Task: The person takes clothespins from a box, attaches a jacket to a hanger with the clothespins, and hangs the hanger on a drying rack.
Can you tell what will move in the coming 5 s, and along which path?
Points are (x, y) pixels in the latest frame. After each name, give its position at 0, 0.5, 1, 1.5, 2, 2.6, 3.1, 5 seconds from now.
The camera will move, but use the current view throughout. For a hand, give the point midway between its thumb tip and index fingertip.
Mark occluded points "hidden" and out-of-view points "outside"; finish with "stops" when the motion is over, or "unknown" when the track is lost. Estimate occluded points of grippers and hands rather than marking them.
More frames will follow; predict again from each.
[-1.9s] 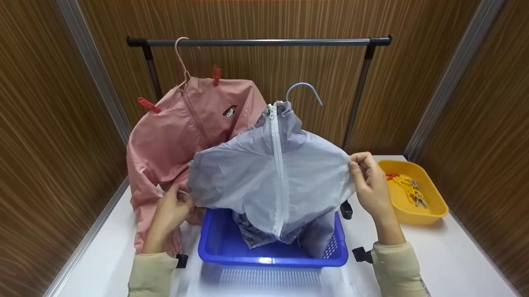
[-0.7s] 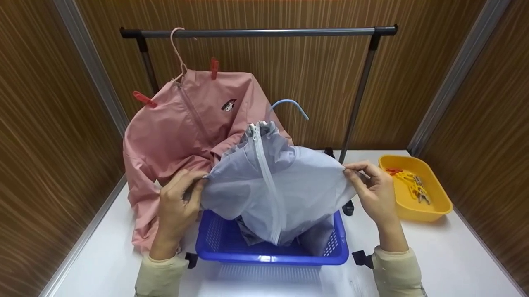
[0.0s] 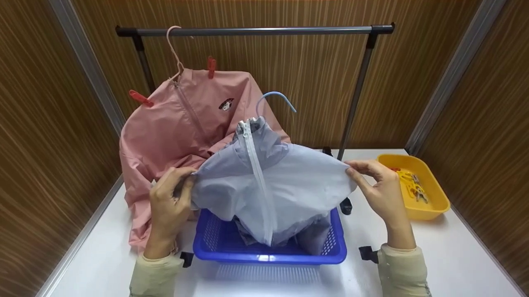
light grey jacket on blue hanger: (269, 186) (266, 184) (268, 193) (268, 191) (271, 193) (270, 193) stops
left hand: (201, 172) (193, 172) (212, 181) (207, 177) (208, 179) (209, 178) (211, 179) (217, 180)
right hand: (352, 168) (349, 168) (350, 166) (352, 165) (355, 174) (378, 165) (397, 157) (409, 198)

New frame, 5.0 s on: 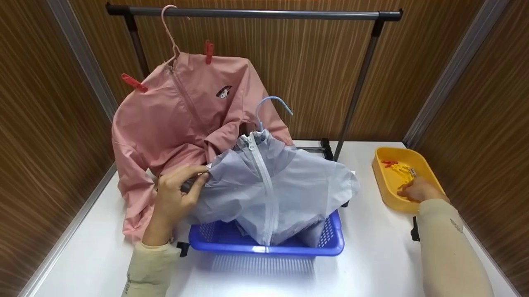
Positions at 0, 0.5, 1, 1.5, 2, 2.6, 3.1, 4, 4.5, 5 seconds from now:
yellow clothespin: hidden hidden (406, 172) (398, 168) (378, 160) (360, 167) (348, 170) (337, 171) (334, 169) (328, 170)
left hand: (214, 171) (216, 172) (217, 173) (220, 174) (219, 180) (217, 177) (219, 179) stops
right hand: (405, 190) (401, 187) (412, 182) (405, 168) (388, 162) (373, 170) (362, 174) (349, 174) (346, 171) (339, 171)

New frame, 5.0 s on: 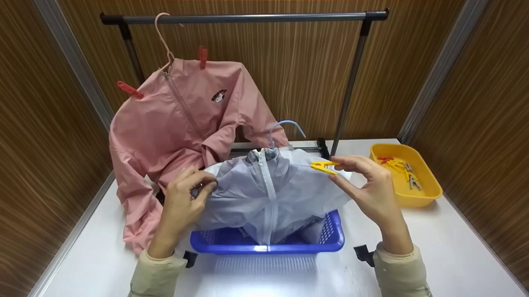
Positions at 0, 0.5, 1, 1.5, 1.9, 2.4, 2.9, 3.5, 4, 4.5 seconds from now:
yellow clothespin: (325, 167) (317, 170) (312, 176) (309, 178) (310, 174) (314, 176) (318, 171) (314, 171) stops
right hand: (336, 167) (328, 170) (323, 175) (319, 175) (317, 172) (319, 173) (323, 173) (321, 174) (322, 175) (345, 162)

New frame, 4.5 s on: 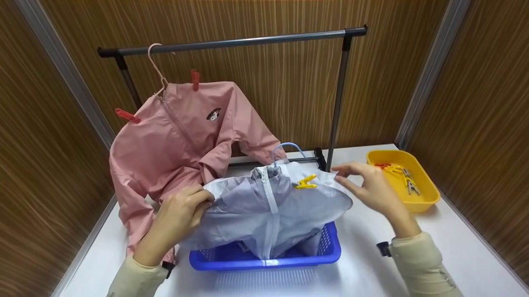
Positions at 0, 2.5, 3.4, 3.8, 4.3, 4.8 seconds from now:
yellow clothespin: (398, 170) (398, 170) (398, 170) (395, 163) (384, 160) (365, 163)
right hand: (338, 173) (400, 186) (405, 174) (402, 163) (392, 162) (374, 166)

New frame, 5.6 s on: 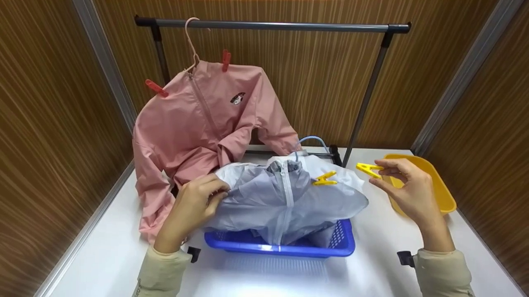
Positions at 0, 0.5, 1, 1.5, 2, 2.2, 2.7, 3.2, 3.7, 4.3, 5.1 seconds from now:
yellow clothespin: (325, 179) (327, 180) (328, 183) (330, 182) (331, 182) (330, 183) (329, 186) hidden hidden (341, 180) (338, 185)
yellow clothespin: (369, 170) (356, 172) (339, 174) (314, 176) (298, 176) (294, 178) (295, 179) (289, 181) (282, 186) (275, 185) (270, 180)
right hand: (378, 171) (369, 171) (353, 177) (325, 175) (305, 175) (304, 177) (305, 179) (300, 181) (293, 186) (284, 186) (272, 178)

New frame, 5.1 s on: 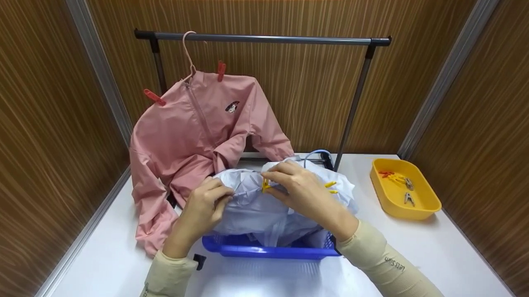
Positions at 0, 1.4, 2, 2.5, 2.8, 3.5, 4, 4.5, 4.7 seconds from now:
light grey jacket on blue hanger: (282, 209) (279, 196) (275, 181) (269, 165) (265, 154) (263, 157) (261, 161) (260, 166) (259, 167)
yellow clothespin: (330, 187) (306, 159) (294, 132) (284, 109) (280, 91) (276, 84) stops
yellow clothespin: (266, 184) (249, 163) (236, 141) (227, 121) (221, 107) (217, 99) stops
left hand: (237, 194) (226, 181) (215, 162) (206, 145) (200, 134) (197, 128) stops
right hand: (267, 181) (305, 213) (307, 226) (305, 225) (305, 223) (307, 231) (304, 239) (303, 246) (302, 246)

